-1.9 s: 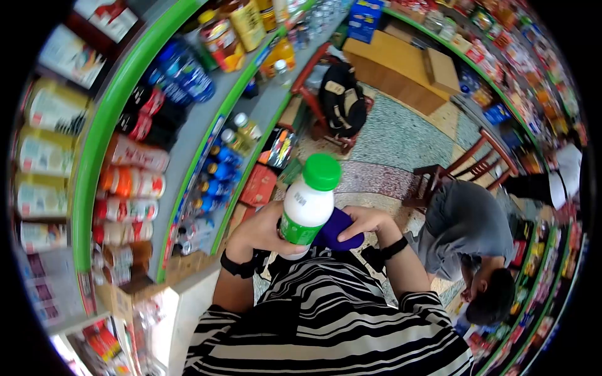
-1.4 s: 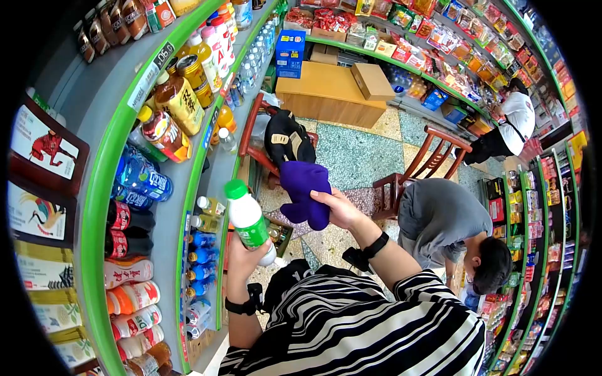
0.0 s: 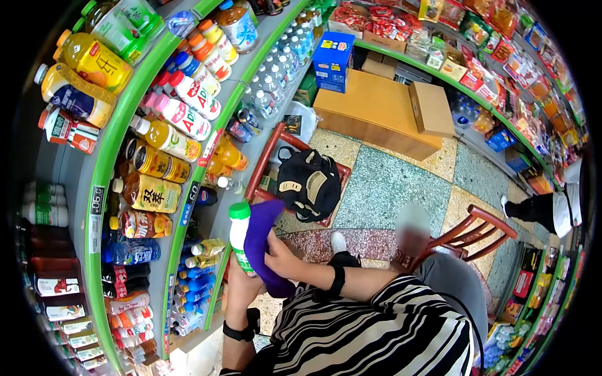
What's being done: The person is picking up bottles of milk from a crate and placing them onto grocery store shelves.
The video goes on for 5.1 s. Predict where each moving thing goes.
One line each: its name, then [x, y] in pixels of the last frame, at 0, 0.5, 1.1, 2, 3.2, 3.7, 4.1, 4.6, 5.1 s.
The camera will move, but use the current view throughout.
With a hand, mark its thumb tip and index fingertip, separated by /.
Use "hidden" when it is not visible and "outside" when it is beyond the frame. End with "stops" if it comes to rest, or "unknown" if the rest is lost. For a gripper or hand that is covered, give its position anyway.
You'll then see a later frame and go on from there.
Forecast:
white milk bottle with green cap: [244, 242] [250, 286] [235, 285] [277, 166] [254, 206] [233, 212] [229, 216] [230, 247] [229, 265]
purple cloth: [266, 246] [243, 252] [233, 265] [284, 140] [251, 172] [253, 203] [256, 206] [264, 223] [252, 245]
left hand: [271, 269]/[254, 247] [262, 306]/[263, 285] [258, 297]/[234, 277] [286, 178]/[286, 172] [244, 225]/[264, 214] [249, 230]/[244, 230] [240, 231]/[242, 230] [198, 256]/[187, 264] [179, 270]/[176, 270]
right hand: [257, 249]/[256, 221] [234, 241]/[226, 226] [221, 263]/[231, 232] [275, 128]/[266, 117] [241, 141]/[230, 150] [224, 170]/[220, 182] [229, 185]/[225, 189] [229, 224]/[227, 231] [224, 253]/[227, 258]

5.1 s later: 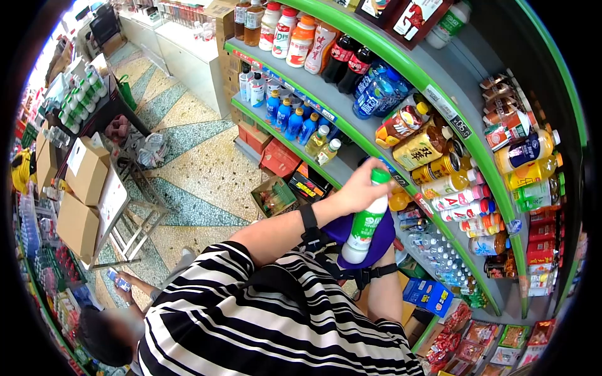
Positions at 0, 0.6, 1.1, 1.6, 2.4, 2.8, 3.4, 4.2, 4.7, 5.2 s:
white milk bottle with green cap: [367, 220] [356, 193] [393, 227] [382, 226] [376, 218] [389, 209] [411, 224] [390, 235] [393, 215] [378, 205]
purple cloth: [369, 240] [359, 221] [391, 249] [367, 246] [380, 233] [371, 228] [388, 244] [431, 247] [396, 228] [366, 223]
left hand: [393, 184]/[387, 174] [347, 166]/[343, 161] [382, 224]/[388, 211] [381, 243]/[396, 227] [385, 224]/[385, 206] [401, 214]/[405, 198] [372, 233]/[374, 228] [382, 227]/[378, 233] [375, 203]/[378, 228] [381, 200]/[390, 176]
right hand: [370, 213]/[358, 207] [390, 210]/[374, 198] [407, 234]/[400, 220] [388, 230]/[377, 221] [395, 229]/[392, 217] [360, 223]/[384, 202] [404, 234]/[416, 222] [443, 244]/[449, 233] [391, 229]/[412, 215] [356, 222]/[379, 197]

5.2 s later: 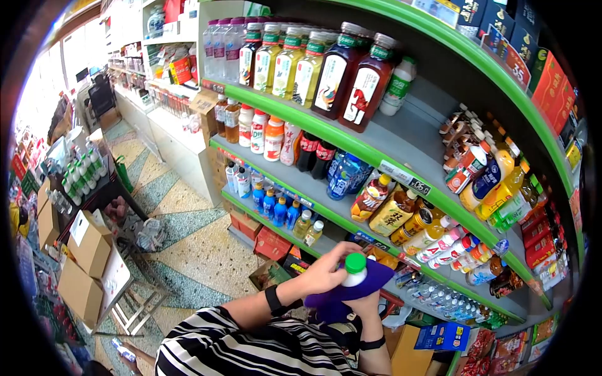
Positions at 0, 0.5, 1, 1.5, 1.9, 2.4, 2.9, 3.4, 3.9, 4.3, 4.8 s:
white milk bottle with green cap: [353, 275] [327, 263] [327, 254] [329, 261] [353, 264] [371, 271] [359, 278] [350, 281] [330, 272] [340, 274] [341, 263]
purple cloth: [346, 291] [334, 296] [343, 295] [341, 292] [338, 290] [351, 293] [361, 296] [368, 284] [368, 291] [361, 292] [350, 286]
left hand: [352, 271]/[357, 250] [321, 217]/[322, 226] [293, 211]/[298, 219] [317, 220]/[320, 227] [354, 251]/[358, 238] [342, 288]/[343, 277] [349, 302]/[338, 265] [342, 305]/[336, 286] [329, 298]/[339, 284] [338, 297]/[346, 285] [339, 287]/[343, 279]
right hand: [336, 292]/[354, 268] [341, 284]/[343, 264] [362, 273]/[355, 261] [344, 287]/[349, 265] [335, 287]/[352, 258] [368, 283]/[377, 266] [388, 276]/[378, 263] [378, 274]/[381, 267] [379, 273]/[367, 267] [372, 275]/[360, 275] [376, 273]/[381, 257]

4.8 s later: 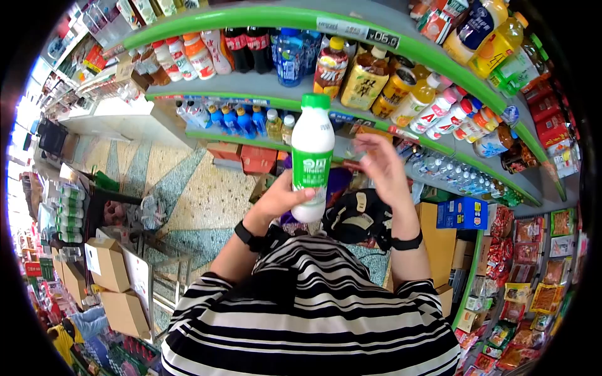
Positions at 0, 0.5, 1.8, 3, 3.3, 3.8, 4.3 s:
white milk bottle with green cap: [311, 160] [323, 121] outside stops
purple cloth: [331, 186] [286, 176] [239, 142] [251, 168] [224, 163] [210, 136] [219, 123]
left hand: [315, 193]/[321, 179] [279, 174]/[299, 167] [226, 137]/[242, 142] [242, 162]/[252, 166] [217, 155]/[228, 161] [201, 130]/[213, 135] [213, 120]/[223, 126]
right hand: [358, 163]/[360, 139] [308, 137]/[332, 76] outside outside outside outside outside

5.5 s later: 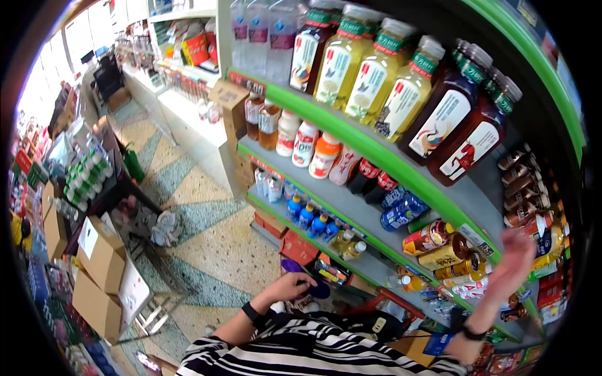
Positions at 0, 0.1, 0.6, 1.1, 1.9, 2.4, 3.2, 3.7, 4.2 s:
purple cloth: [306, 280] [305, 283] [326, 312] [325, 313] [184, 213] [204, 176] [227, 181] [221, 173] [222, 178]
left hand: [308, 286]/[315, 285] [308, 289]/[316, 288] [333, 319]/[338, 319] [311, 313]/[317, 314] [163, 203]/[167, 203] [167, 143]/[172, 145] [266, 65]/[260, 62] [265, 61]/[261, 59] [249, 64]/[250, 58]
right hand: [526, 248]/[513, 237] [444, 280]/[431, 275] [337, 306]/[327, 305] [344, 305]/[334, 301] [198, 203]/[191, 207] [210, 177]/[207, 176] [222, 183]/[232, 182] [216, 174]/[231, 175] [218, 178]/[233, 181]

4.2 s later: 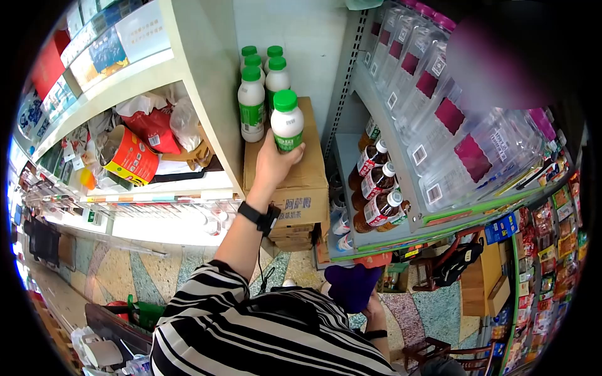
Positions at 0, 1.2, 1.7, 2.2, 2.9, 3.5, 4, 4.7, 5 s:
purple cloth: [353, 286] [476, 339] [485, 353] [503, 353] [521, 309] [536, 294] [533, 282] [533, 258] [529, 255]
white milk bottle with green cap: [287, 124] [466, 335] [479, 354] [488, 353] [520, 307] [540, 288] [541, 278] [544, 249] [544, 241]
left hand: [302, 146]/[283, 130] [433, 342]/[449, 325] [455, 362]/[467, 344] [469, 356]/[475, 345] [503, 316]/[509, 305] [526, 301]/[530, 289] [530, 286]/[528, 279] [540, 246]/[540, 241] [545, 226]/[543, 224]
right hand: [357, 291]/[360, 277] [474, 336]/[484, 326] [484, 351]/[492, 343] [498, 358]/[505, 346] [522, 308]/[524, 304] [537, 292]/[537, 286] [535, 279]/[534, 273] [531, 260]/[532, 246] [530, 253]/[527, 245]

